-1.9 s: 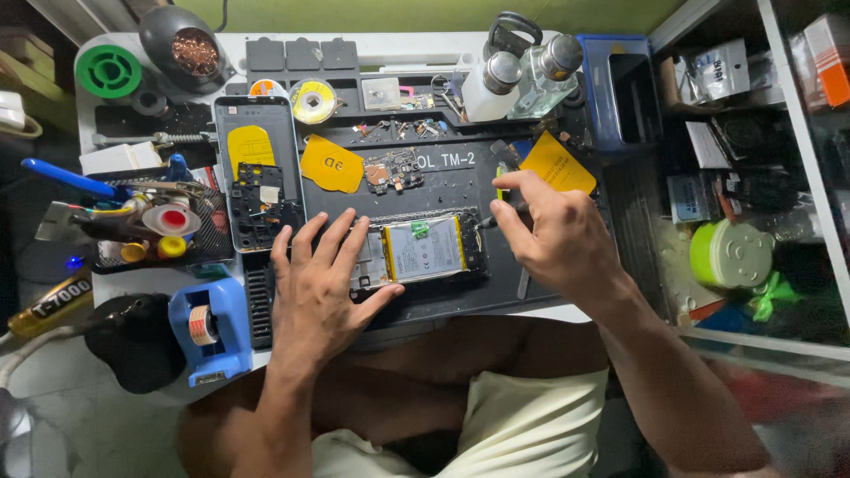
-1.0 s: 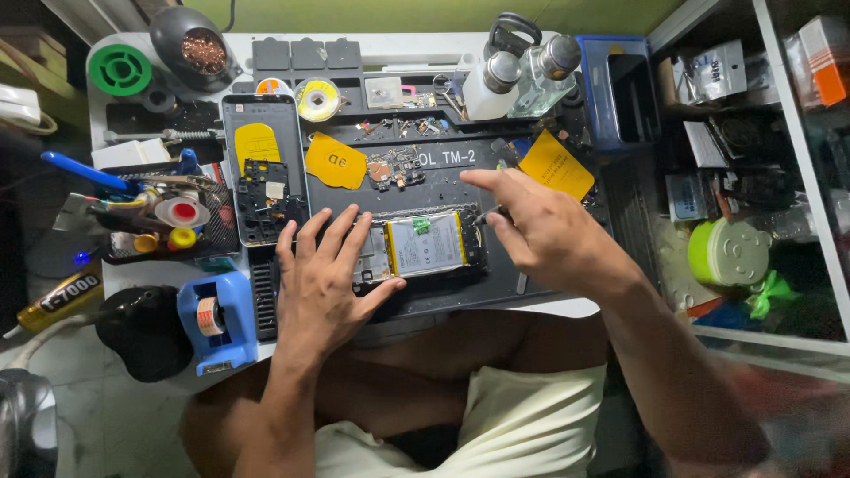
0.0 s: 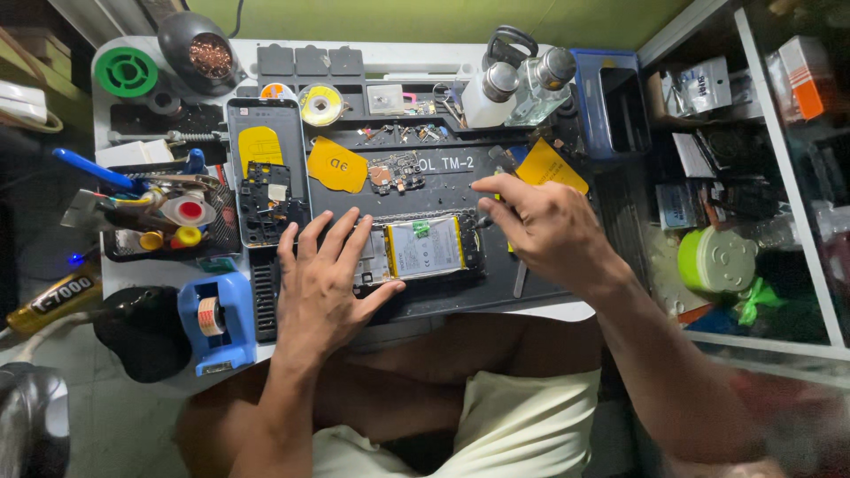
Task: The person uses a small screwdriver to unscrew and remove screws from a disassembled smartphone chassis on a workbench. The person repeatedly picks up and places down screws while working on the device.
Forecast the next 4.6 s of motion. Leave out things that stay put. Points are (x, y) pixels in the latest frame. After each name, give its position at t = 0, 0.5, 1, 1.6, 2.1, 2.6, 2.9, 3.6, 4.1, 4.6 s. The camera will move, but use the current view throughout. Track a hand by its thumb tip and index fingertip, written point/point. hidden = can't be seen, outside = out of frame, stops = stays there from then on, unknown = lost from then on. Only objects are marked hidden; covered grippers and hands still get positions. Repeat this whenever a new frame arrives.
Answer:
small black and silver screwdriver: (505, 214) (507, 215) (510, 215) (515, 215) (521, 217) (533, 192) (523, 205) stops
right hand: (490, 201)/(473, 190) (493, 220)/(463, 178) (490, 209)/(475, 184) (501, 221)/(476, 178) (503, 217)/(485, 185) (517, 191)/(512, 176) (518, 208)/(510, 205) (507, 221)/(479, 193) (523, 214)/(515, 196) (525, 222)/(523, 199)

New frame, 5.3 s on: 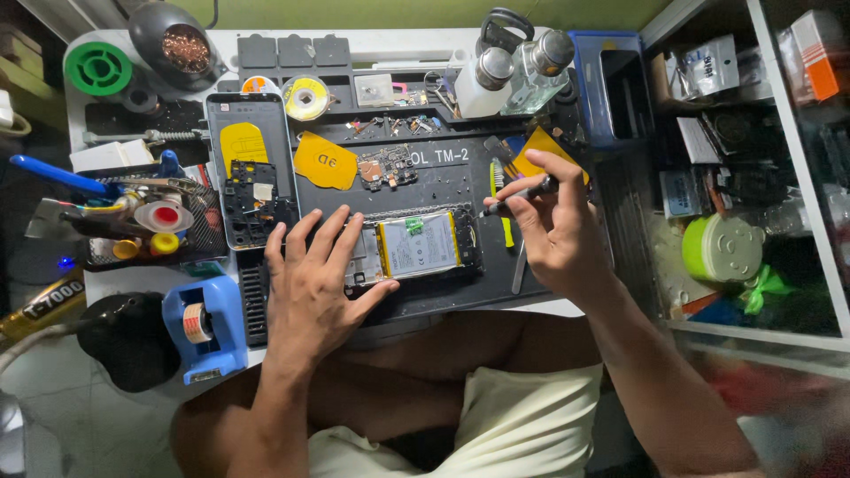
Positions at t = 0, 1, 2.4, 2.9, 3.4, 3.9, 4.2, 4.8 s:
small black and silver screwdriver: (522, 194) (501, 192) (498, 196) (498, 197) (501, 196) (503, 195) (502, 196) (495, 199)
left hand: (395, 285)/(360, 220) (395, 287)/(359, 220) (393, 287)/(358, 221) (394, 286)/(359, 219) (395, 286)/(359, 221) (396, 288)/(360, 219) (423, 281)/(408, 231) (421, 271)/(445, 241)
right hand: (514, 200)/(529, 153) (490, 201)/(496, 161) (476, 184)/(468, 154) (481, 200)/(469, 175) (483, 192)/(468, 166) (482, 192)/(480, 169) (478, 192)/(482, 194) (487, 207)/(467, 175)

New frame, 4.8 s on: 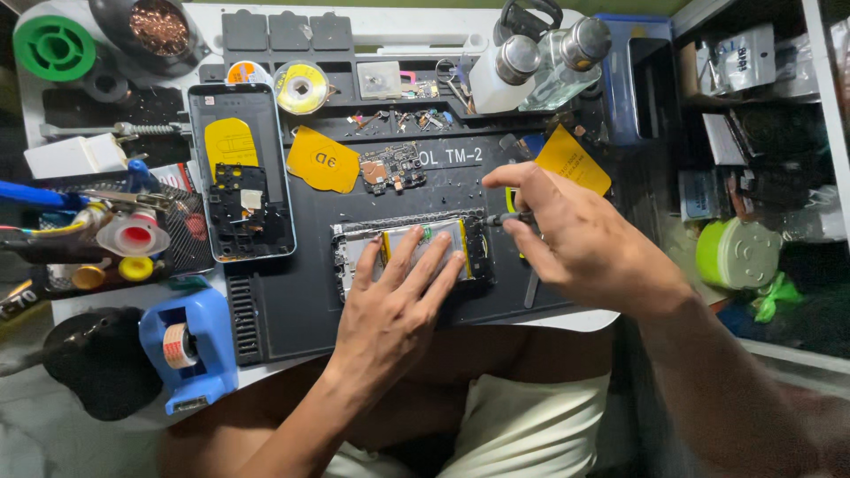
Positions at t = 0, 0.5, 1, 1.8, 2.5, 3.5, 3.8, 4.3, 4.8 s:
left hand: (431, 289)/(458, 256) (431, 289)/(455, 256) (432, 287)/(455, 257) (433, 290)/(455, 257) (433, 290)/(455, 257) (433, 295)/(456, 257) (447, 295)/(472, 246) (452, 292)/(471, 245) (456, 291)/(472, 244)
right hand: (509, 225)/(489, 188) (513, 209)/(494, 190) (500, 229)/(467, 185) (502, 229)/(465, 177) (491, 220)/(492, 180) (494, 221)/(493, 212) (494, 199)/(497, 199) (484, 207)/(471, 172) (494, 221)/(490, 186)

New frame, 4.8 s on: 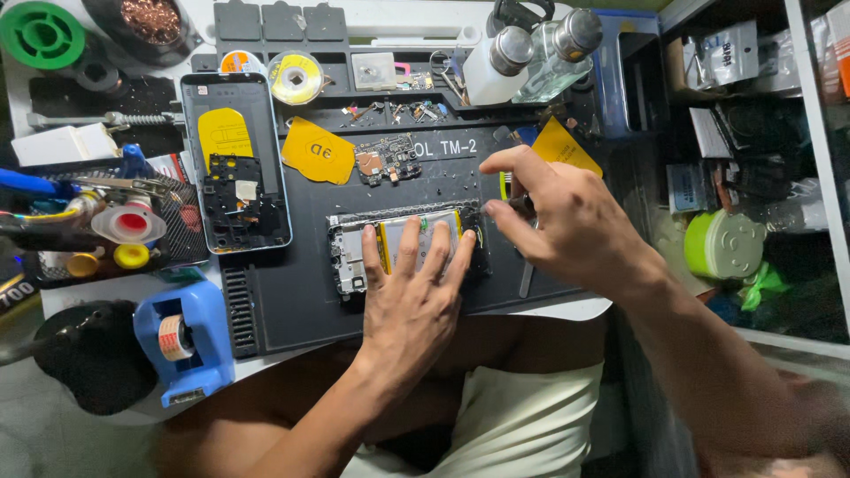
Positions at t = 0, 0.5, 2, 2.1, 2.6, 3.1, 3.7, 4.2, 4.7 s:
small black and silver screwdriver: (519, 203) (510, 200) (516, 199) (510, 199) (513, 202) (524, 199) (539, 192) (560, 195) (535, 204)
left hand: (452, 280)/(468, 233) (452, 280)/(468, 233) (452, 281)/(469, 234) (451, 280)/(468, 233) (452, 281)/(469, 234) (453, 280)/(470, 234) (450, 282)/(470, 233) (455, 278)/(461, 233) (427, 278)/(391, 205)
right hand: (490, 208)/(486, 173) (493, 186)/(508, 189) (497, 203)/(478, 165) (496, 212)/(478, 167) (487, 225)/(479, 170) (493, 203)/(493, 171) (542, 198)/(543, 165) (576, 190)/(579, 181) (514, 208)/(522, 193)

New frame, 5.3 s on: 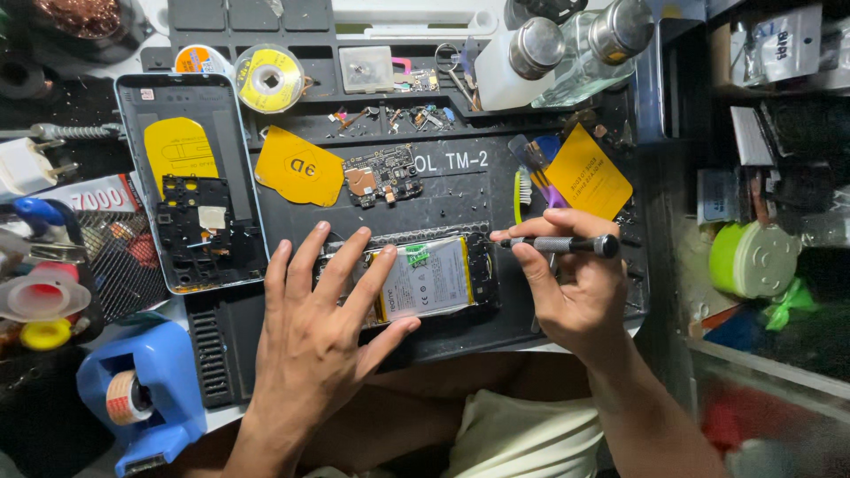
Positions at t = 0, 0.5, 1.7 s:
right hand: (521, 251)/(549, 223) (505, 251)/(529, 228) (526, 231)/(524, 200)

